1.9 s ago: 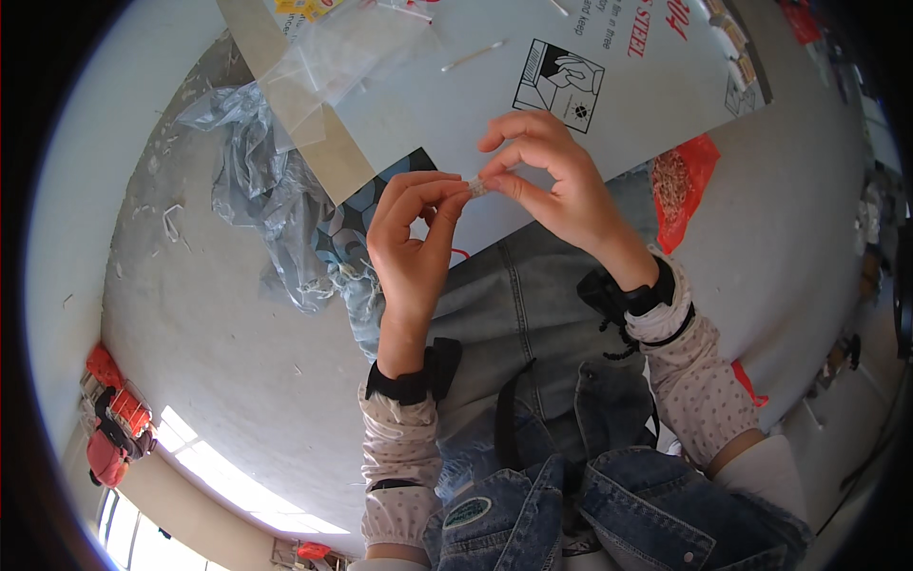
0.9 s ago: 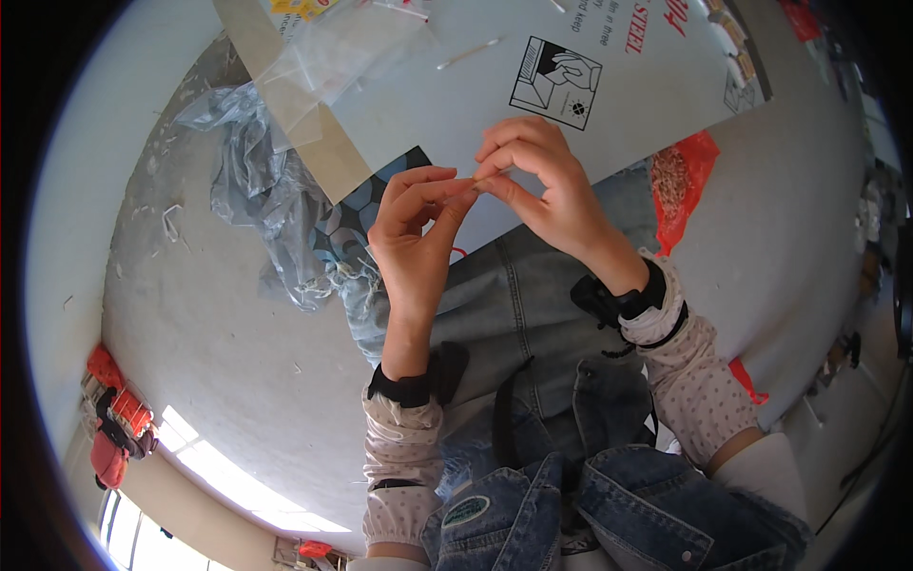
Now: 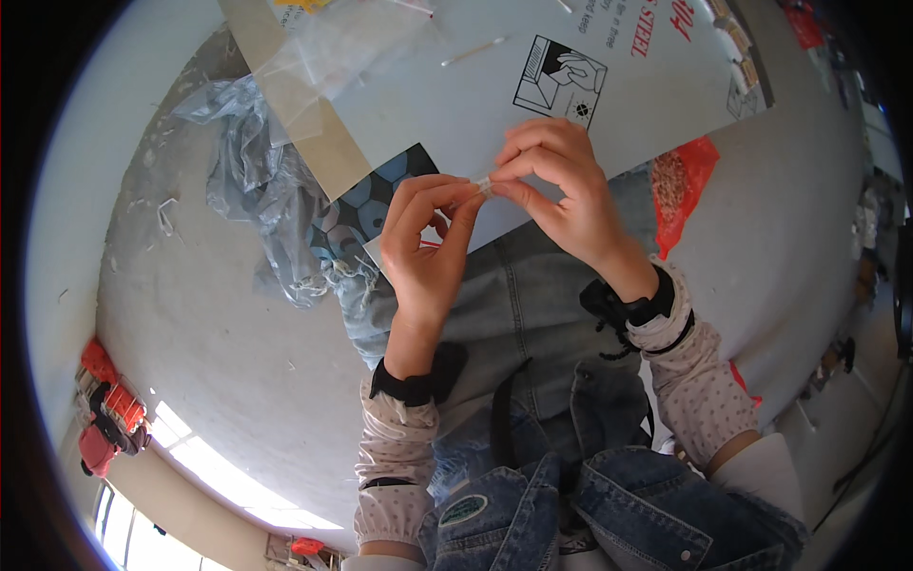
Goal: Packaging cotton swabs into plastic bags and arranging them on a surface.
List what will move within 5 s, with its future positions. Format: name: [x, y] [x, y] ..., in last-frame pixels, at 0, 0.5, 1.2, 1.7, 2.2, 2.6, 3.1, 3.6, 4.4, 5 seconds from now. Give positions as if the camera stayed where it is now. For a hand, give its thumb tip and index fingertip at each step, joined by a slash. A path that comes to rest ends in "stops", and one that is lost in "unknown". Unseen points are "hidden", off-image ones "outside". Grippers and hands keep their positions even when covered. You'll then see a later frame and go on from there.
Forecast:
small zip bag of cotton swabs with yellow label: [482, 186] [481, 192] [479, 188] [486, 189] [566, 227] [589, 470] [581, 528] [586, 529] [595, 467] [607, 461]
left hand: [478, 198]/[469, 193] [460, 203]/[458, 197] [478, 195]/[470, 182] [457, 209]/[454, 198] [513, 313]/[400, 173] [630, 504]/[626, 440] [611, 553]/[624, 550] [613, 547]/[627, 539] [592, 485]/[590, 459] [604, 434]/[616, 401]

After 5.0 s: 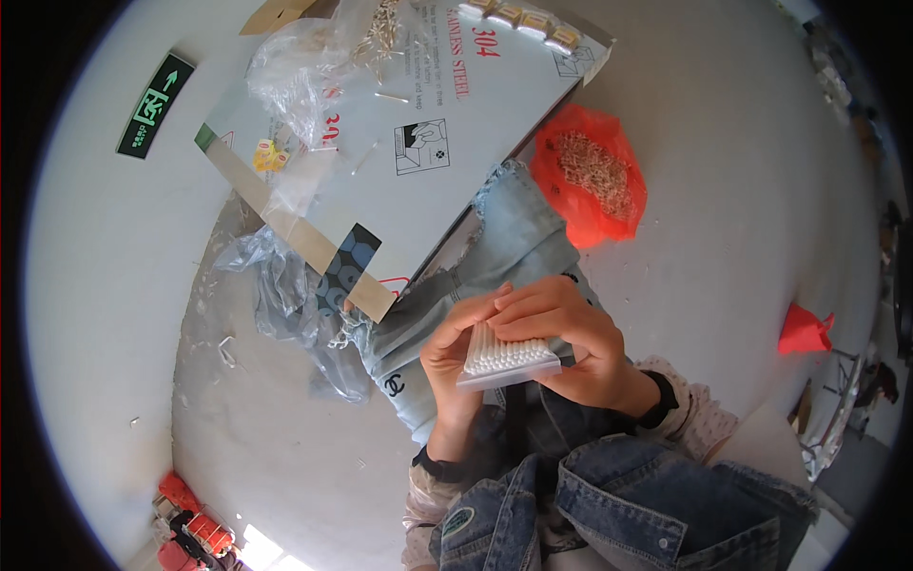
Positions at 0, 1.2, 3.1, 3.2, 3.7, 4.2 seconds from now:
small zip bag of cotton swabs with yellow label: [506, 354] [546, 305] [515, 167] [543, 125] [534, 11] [530, 25]
left hand: [511, 342]/[492, 302] [546, 332]/[523, 281] [495, 277]/[486, 262] [486, 289]/[481, 279] [454, 289]/[452, 283] [445, 282]/[444, 278]
right hand: [520, 354]/[508, 325] [551, 319]/[538, 287] [534, 174]/[525, 161] [551, 123]/[546, 119] [526, 8]/[548, 13] [513, 61]/[514, 48]

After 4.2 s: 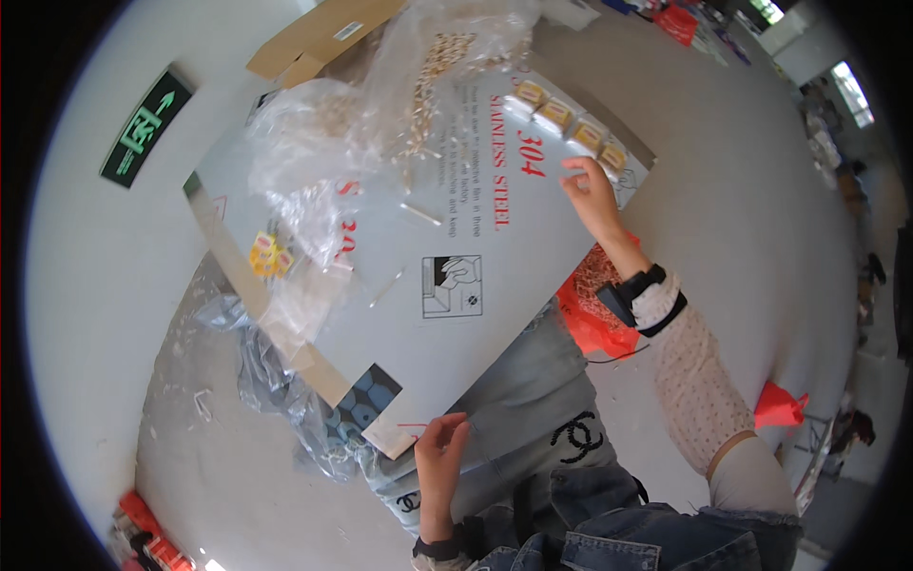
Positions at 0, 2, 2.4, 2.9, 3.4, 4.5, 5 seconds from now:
small piece of clear plastic: hidden hidden hidden hidden hidden [427, 519] [416, 551]
left hand: [466, 424]/[463, 416] outside/[439, 570] [454, 569]/[446, 565] [462, 549]/[460, 545] [468, 547]/[420, 544] [439, 512]/[409, 509] [435, 545]/[404, 539]
right hand: [561, 178]/[564, 161] [448, 565]/[430, 570] [457, 538]/[454, 533] [454, 517]/[453, 509] [449, 530]/[454, 516] [436, 539]/[434, 533] [428, 566]/[422, 557]

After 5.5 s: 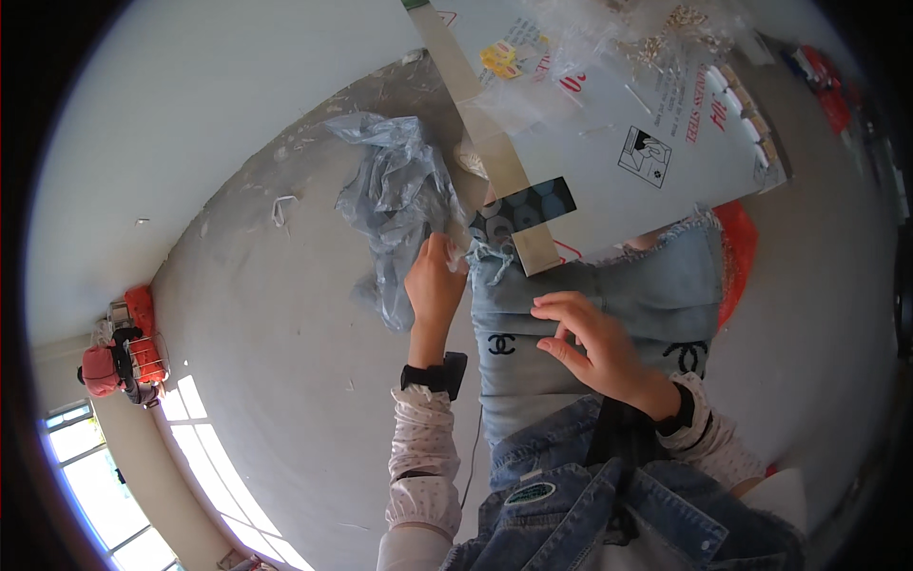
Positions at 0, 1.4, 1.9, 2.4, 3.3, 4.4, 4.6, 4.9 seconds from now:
large clear plastic bag of loose swabs: [678, 31] [678, 31] [678, 31] [687, 7] outside [693, 15] stops
heap of loose cotton swabs: hidden hidden [682, 12] [702, 21] [700, 22] [637, 82] [632, 84] [633, 91]
left hand: [461, 259]/[448, 251] [514, 239]/[502, 180] [586, 162]/[591, 137] [596, 159]/[595, 153] [590, 163]/[591, 156] stops
right hand: [540, 350]/[536, 318] [598, 313]/[602, 284] [629, 158]/[624, 138] [643, 18]/[651, 4] [655, 10]/outside [639, 127]/[636, 100] [647, 124]/[643, 101] [642, 147]/[640, 120]

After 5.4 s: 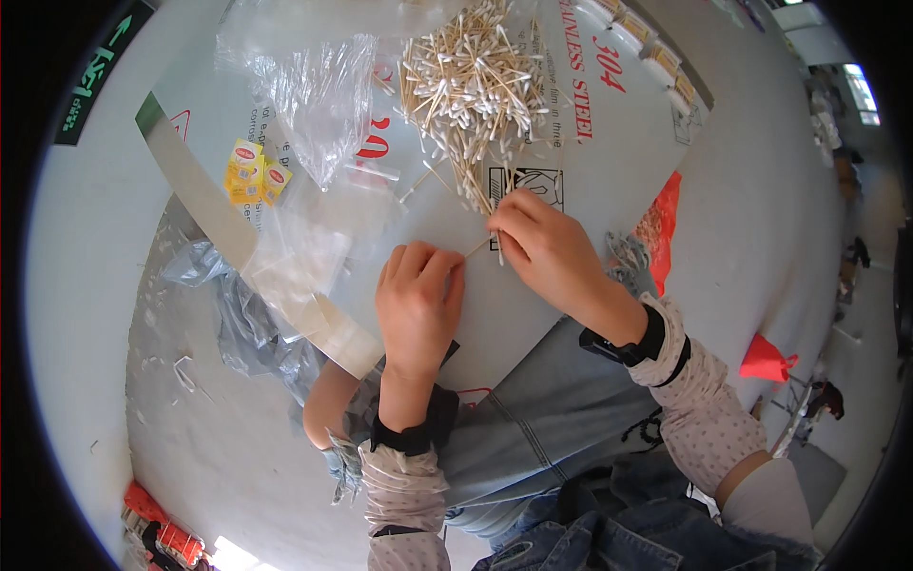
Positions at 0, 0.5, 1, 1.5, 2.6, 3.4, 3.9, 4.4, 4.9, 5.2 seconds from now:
small bunch of cotton swabs: [478, 193] [460, 241] [462, 243] [466, 266] [474, 265] [457, 277] [453, 273] [492, 275] [459, 255] [451, 259]
left hand: [455, 268]/[455, 264] [438, 272]/[430, 262] [436, 268]/[431, 255] [451, 283]/[444, 264] [465, 286]/[448, 266] [414, 272]/[411, 263] [410, 265]/[393, 227] [547, 303]/[464, 259] [452, 278]/[394, 243] [420, 291]/[416, 289]
right hand: [502, 231]/[498, 223] [526, 247]/[495, 216] [519, 221]/[506, 214] [497, 271]/[492, 262] [456, 196]/[448, 195] [458, 229]/[454, 230] [479, 240]/[465, 236] [546, 228]/[540, 221] [522, 262]/[513, 248] [500, 268]/[503, 266]

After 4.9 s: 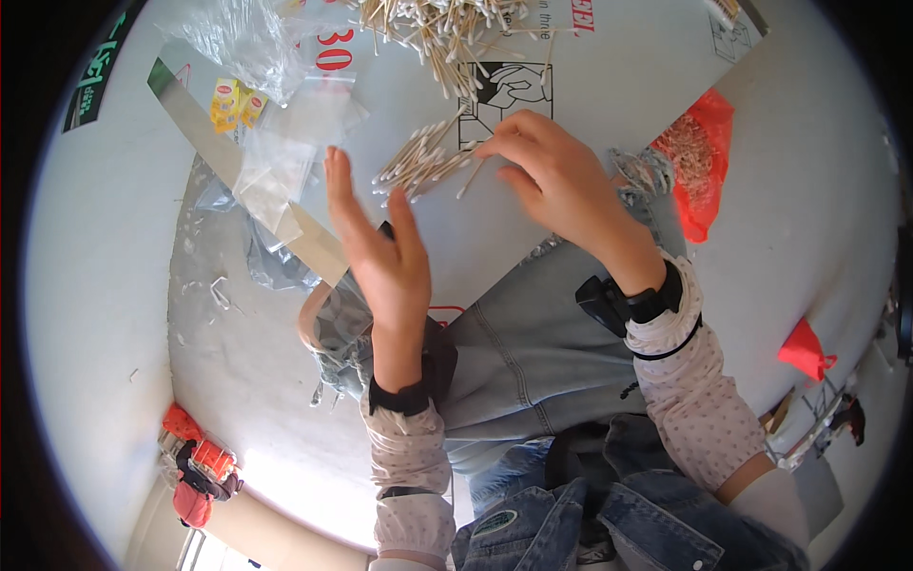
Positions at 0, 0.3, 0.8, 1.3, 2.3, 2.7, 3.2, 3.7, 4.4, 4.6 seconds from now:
small bunch of cotton swabs: [421, 161] [419, 166] [439, 185] [438, 186] [420, 177] [428, 183] [429, 172] stops
few wooden cotton swabs: hidden hidden hidden hidden [437, 190] [446, 218] [440, 211] [461, 184] [471, 192] [550, 180]
left hand: [413, 186]/[349, 152] [389, 202]/[382, 199] [420, 207]/[409, 204] [427, 201]/[413, 191] [389, 190]/[381, 195] [403, 208]/[394, 208] [396, 212]/[398, 200] [440, 217]/[428, 197] [399, 200]/[394, 194] [398, 199]/[391, 188]
right hand: [505, 172]/[488, 154] [478, 178]/[478, 174] [485, 190]/[475, 182] [483, 154]/[471, 146] [477, 174]/[479, 167] [475, 206]/[476, 203] [467, 199]/[449, 204] [482, 176]/[464, 182] [483, 172]/[469, 180] [571, 149]/[547, 157]

